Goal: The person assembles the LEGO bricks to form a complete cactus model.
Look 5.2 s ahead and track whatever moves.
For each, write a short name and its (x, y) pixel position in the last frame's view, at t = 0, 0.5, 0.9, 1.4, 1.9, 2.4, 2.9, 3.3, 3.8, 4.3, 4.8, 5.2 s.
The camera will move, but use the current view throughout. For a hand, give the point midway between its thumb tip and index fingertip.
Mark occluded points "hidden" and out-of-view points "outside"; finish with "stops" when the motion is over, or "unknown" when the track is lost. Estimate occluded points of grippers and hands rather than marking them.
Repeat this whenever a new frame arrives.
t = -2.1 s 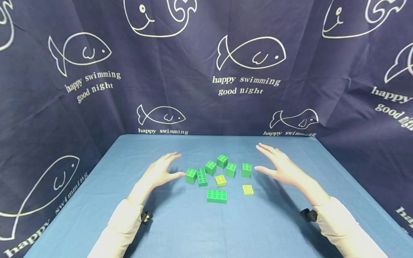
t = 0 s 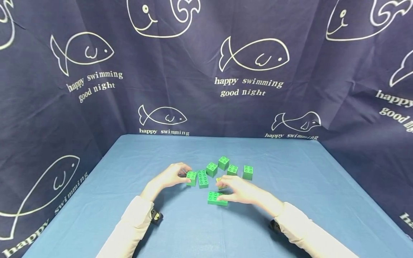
green square brick: (192, 178) (191, 179) (191, 179) (192, 180) (195, 181) (198, 179) (205, 180) (209, 182) (215, 184) (218, 187) stops
long green brick: (217, 198) (218, 198) (218, 197) (219, 197) (224, 190) (226, 186) (232, 182) (237, 181) (242, 180) (243, 179) (239, 181) (235, 183)
left hand: (195, 177) (194, 179) (194, 179) (193, 181) (197, 180) (202, 179) (208, 180) unknown
right hand: (221, 194) (222, 200) (222, 200) (223, 199) (228, 191) (231, 186) (236, 183) (241, 181) (245, 181) (247, 180) (243, 182) (239, 184)

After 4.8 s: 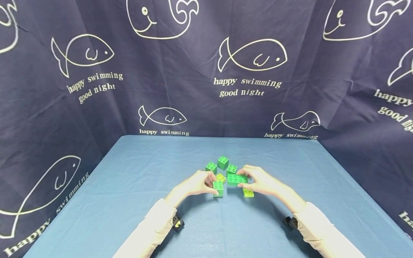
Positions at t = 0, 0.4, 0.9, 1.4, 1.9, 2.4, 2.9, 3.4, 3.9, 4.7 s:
long green brick: (237, 180) (234, 182) (228, 183) stops
right hand: (242, 182) (237, 183) (233, 185) (229, 185) (227, 185) (226, 185) (227, 187) (226, 187) (227, 187) (230, 188)

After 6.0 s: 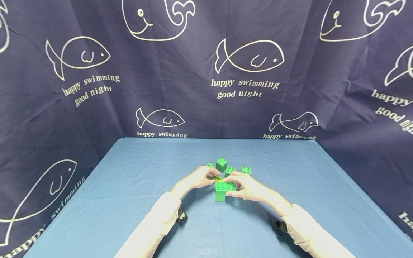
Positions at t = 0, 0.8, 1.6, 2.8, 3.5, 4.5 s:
lime-yellow square brick: (218, 180) (216, 180) (217, 179) (214, 172) (216, 173) (218, 177)

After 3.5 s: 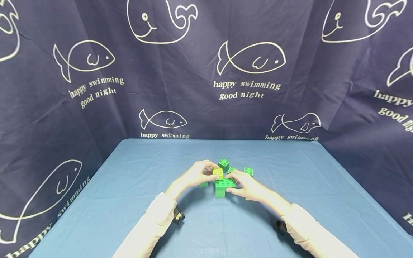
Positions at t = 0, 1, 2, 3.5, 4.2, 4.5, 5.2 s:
left hand: (223, 174) (225, 179) (225, 180) (225, 181) (224, 181) (221, 180) (212, 175)

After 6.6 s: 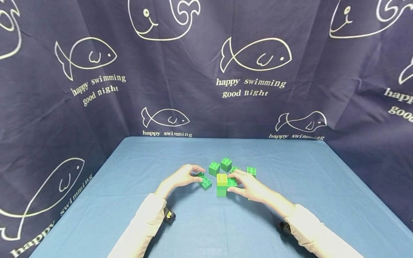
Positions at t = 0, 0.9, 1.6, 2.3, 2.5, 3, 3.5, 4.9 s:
long green brick: (204, 181) (204, 183) (204, 183) (203, 181) (204, 179) (206, 174) (208, 166) (215, 173)
left hand: (207, 177) (207, 180) (207, 182) (206, 181) (207, 180) (210, 174) (211, 166) (219, 173)

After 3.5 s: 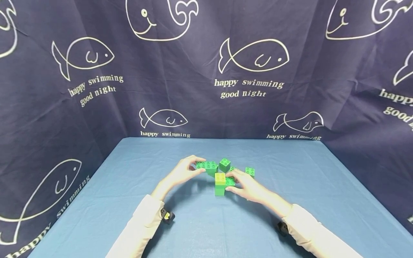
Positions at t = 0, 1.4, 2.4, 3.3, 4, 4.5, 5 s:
long green brick: (206, 167) (214, 173) stops
left hand: (209, 166) (218, 174) stops

